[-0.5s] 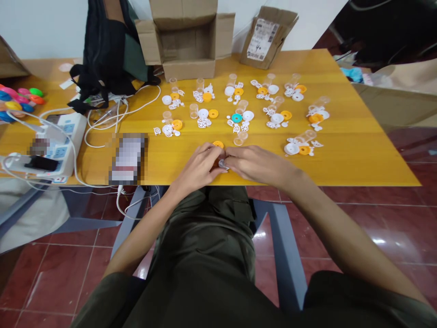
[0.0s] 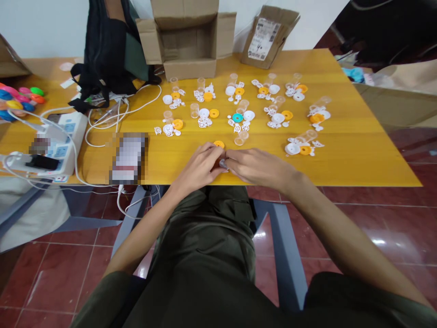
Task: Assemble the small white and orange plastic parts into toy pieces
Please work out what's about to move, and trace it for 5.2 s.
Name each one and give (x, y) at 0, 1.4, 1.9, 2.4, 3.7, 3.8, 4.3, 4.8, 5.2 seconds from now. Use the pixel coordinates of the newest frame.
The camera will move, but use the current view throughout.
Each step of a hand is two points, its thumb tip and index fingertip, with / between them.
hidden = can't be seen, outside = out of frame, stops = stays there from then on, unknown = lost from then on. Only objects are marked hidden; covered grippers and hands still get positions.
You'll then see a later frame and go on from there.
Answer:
orange plastic disc: (218, 145) (229, 144) (236, 157) (235, 158) (229, 163) stops
right hand: (228, 164)/(227, 168) (228, 151)/(225, 145) (232, 165)/(226, 156) (229, 164)/(226, 159) (228, 165)/(224, 168) (229, 163)/(224, 168) (227, 164)/(225, 166) stops

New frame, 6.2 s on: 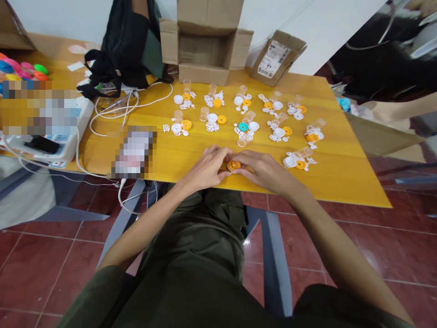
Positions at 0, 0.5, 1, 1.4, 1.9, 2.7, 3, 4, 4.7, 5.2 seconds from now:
left hand: (227, 172)/(232, 161) (228, 170)/(235, 158) (231, 169)/(235, 159) (233, 170)/(236, 159) (233, 170)/(236, 159) (235, 172)/(237, 161) (231, 170)/(237, 160) (235, 172)/(236, 161) (232, 170)/(235, 159) (241, 167)/(237, 160)
right hand: (231, 169)/(227, 169) (231, 168)/(229, 169) (231, 168)/(228, 166) (233, 167)/(228, 166) (231, 166)/(230, 166) (233, 167)/(230, 170) (229, 167)/(230, 167) (229, 168)/(229, 167) (232, 170)/(232, 165) (236, 168)/(236, 162)

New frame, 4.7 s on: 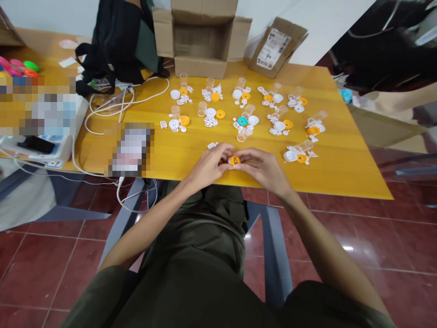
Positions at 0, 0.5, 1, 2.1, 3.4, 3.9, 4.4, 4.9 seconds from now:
white round plastic base: (231, 162) (232, 158) (234, 155) (233, 152) hidden hidden hidden hidden
orange plastic disc: (235, 160) (236, 157) (238, 155) (236, 151) (210, 149) (193, 140) (201, 149) (201, 148)
left hand: (231, 165)/(234, 154) (240, 163)/(236, 155) (241, 157)/(239, 150) (239, 159)/(235, 149) (211, 150)/(210, 144) (197, 145)/(194, 135) (209, 158)/(206, 146) (206, 155)/(202, 145)
right hand: (231, 166)/(231, 161) (235, 163)/(235, 157) (238, 161)/(236, 155) (233, 155)/(236, 152) (210, 153)/(203, 143) (209, 150)/(200, 146) (203, 152)/(194, 152) (193, 148)/(202, 149)

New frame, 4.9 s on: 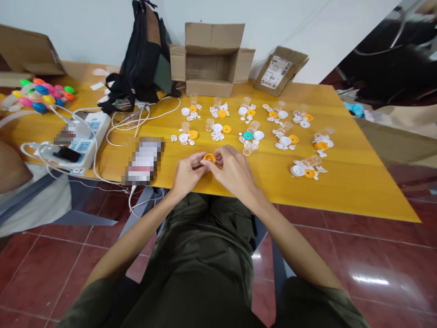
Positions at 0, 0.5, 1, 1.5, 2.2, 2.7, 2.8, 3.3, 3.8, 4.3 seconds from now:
orange plastic disc: (209, 159) (205, 156) (209, 160) (210, 161) (210, 164) (211, 164) (211, 164) (218, 162) stops
left hand: (213, 167)/(210, 157) (213, 164)/(206, 154) (218, 168)/(210, 158) (219, 169)/(213, 159) (221, 170)/(214, 161) (220, 170)/(214, 161) (219, 169)/(214, 161) (221, 171)/(220, 158) (222, 170)/(218, 159) (223, 171)/(217, 163)
right hand: (201, 159)/(209, 160) (219, 162)/(210, 160) (215, 152)/(213, 154) (214, 156)/(210, 160) (213, 161)/(210, 167) (211, 162)/(212, 164) (207, 165)/(211, 161) (214, 168)/(215, 162) (216, 170)/(214, 161) (217, 166)/(215, 162)

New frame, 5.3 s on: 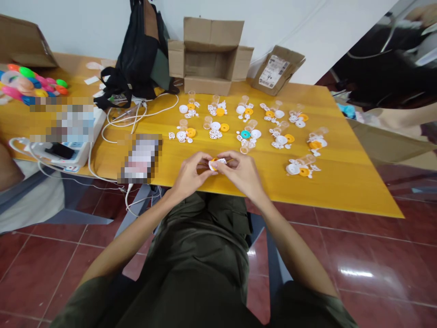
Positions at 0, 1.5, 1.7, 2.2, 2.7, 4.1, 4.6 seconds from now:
small white spotted toy figure: (221, 161) (216, 162) (215, 161) (216, 162) (213, 158) (216, 162) (217, 162)
clear plastic cup: (245, 148) (245, 148) (245, 148) (245, 148) (245, 148) (219, 162) (220, 162)
right hand: (207, 163)/(213, 162) (209, 168)/(208, 157) (208, 169)/(208, 160) (213, 169)/(206, 158) (246, 155)/(240, 144) (218, 164)/(211, 164) (217, 167)/(214, 160)

